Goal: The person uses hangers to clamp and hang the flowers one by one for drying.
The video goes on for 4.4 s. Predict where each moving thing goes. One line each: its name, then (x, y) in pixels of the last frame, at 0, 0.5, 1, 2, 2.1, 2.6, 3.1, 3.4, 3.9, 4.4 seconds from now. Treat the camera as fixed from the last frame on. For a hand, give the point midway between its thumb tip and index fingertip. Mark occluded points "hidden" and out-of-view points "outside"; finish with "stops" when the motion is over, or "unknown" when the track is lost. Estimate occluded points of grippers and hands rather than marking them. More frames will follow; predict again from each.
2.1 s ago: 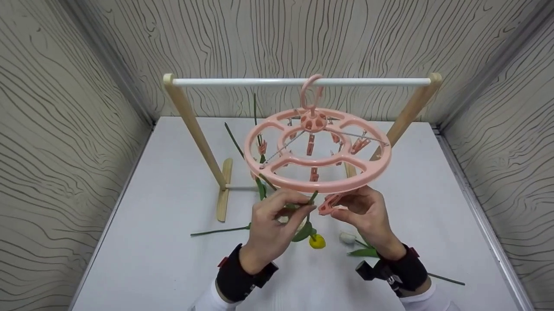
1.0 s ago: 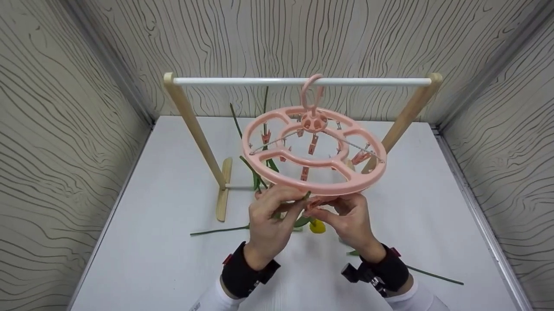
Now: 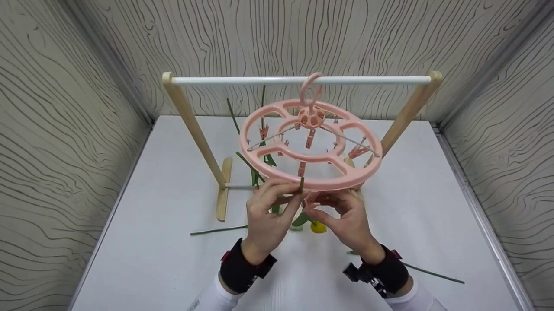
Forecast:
yellow tulip: (303, 213) (318, 203) (335, 195) stops
white tulip: (405, 264) (405, 264) (405, 264) (405, 264) (405, 264) (390, 261) (383, 259) (368, 257) (340, 263) (329, 259)
left hand: (310, 198) (310, 199) (308, 216) (303, 239) (303, 239) (302, 242) (301, 241) (307, 244) (327, 257) (333, 259)
right hand: (320, 206) (332, 206) (364, 226) (405, 270) (408, 272) (416, 277) (408, 271) (394, 268) (364, 268) (351, 261)

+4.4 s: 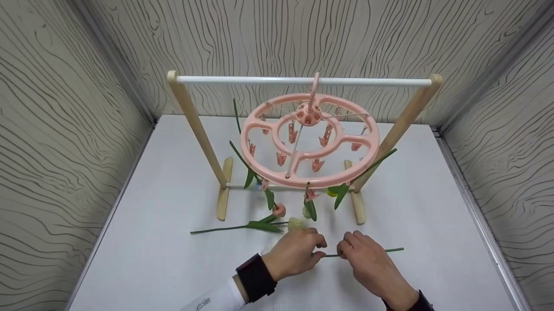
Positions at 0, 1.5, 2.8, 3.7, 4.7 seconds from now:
white tulip: (329, 256) (330, 244) (321, 238) (308, 240) (307, 239)
left hand: (332, 260) (329, 256) (346, 242) (336, 240) (334, 239)
right hand: (350, 262) (375, 223) (356, 226) (377, 169) (364, 167)

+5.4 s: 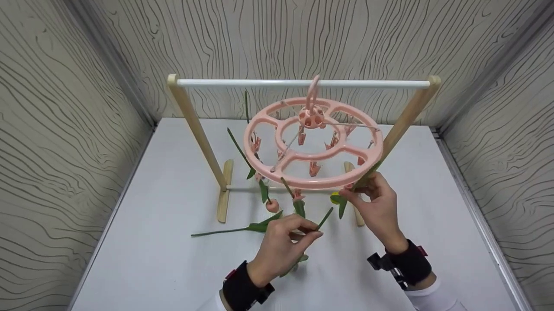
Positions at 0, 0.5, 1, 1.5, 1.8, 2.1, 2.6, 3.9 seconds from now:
white tulip: (301, 246) (300, 247) (300, 247) (300, 248) (300, 247) (302, 244) (309, 242) (311, 230)
left hand: (326, 241) (326, 242) (326, 242) (325, 242) (326, 242) (325, 239) (329, 236) (325, 226)
right hand: (355, 190) (376, 192) (374, 184) (373, 180) (375, 176) (371, 185) (360, 197) (336, 220)

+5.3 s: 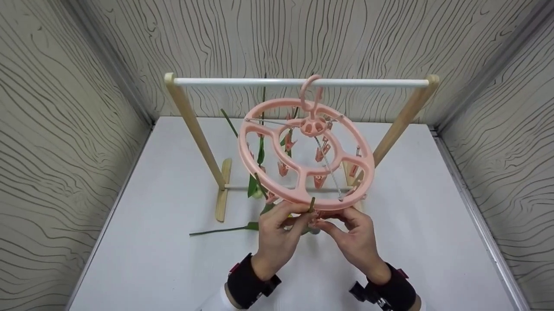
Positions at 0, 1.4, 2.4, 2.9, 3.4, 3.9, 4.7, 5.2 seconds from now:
white tulip: (310, 221) (324, 210) stops
cream tulip: (247, 227) (247, 227) (249, 226) (248, 227) (254, 229) (272, 238) (307, 249) (316, 252)
left hand: (319, 218) (264, 225) (230, 239) (221, 241) (226, 244) (241, 246) (273, 252) (287, 257)
right hand: (325, 222) (333, 216) (355, 223) (366, 227) (371, 231) (365, 238) (313, 267) (309, 263)

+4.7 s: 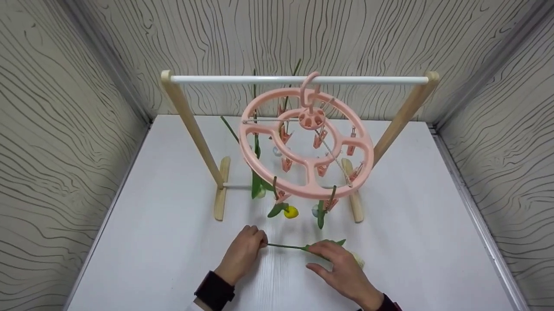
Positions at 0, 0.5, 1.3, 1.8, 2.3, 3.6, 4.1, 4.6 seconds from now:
cream tulip: (306, 249) (315, 252) (330, 254) (335, 249) (327, 248) (308, 243) stops
left hand: (271, 250) (286, 256) (294, 255) (294, 248) (313, 241) (307, 231) stops
right hand: (313, 265) (308, 262) (314, 261) (325, 254) (323, 249) (373, 207) (376, 185) (370, 181)

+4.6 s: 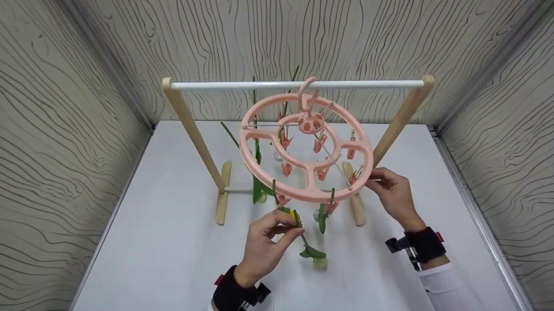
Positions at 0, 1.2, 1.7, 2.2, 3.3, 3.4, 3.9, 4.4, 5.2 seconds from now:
pink round clip hanger: (306, 146) (308, 147) (308, 148) (307, 152) (308, 154) stops
cream tulip: (307, 246) (309, 246) (310, 246) (312, 247) (310, 240) (311, 239) (313, 238) (316, 235) (316, 232)
right hand: (369, 183) (365, 183) (361, 193) (359, 205) (341, 224) (340, 225) (335, 229) (331, 230) (329, 232)

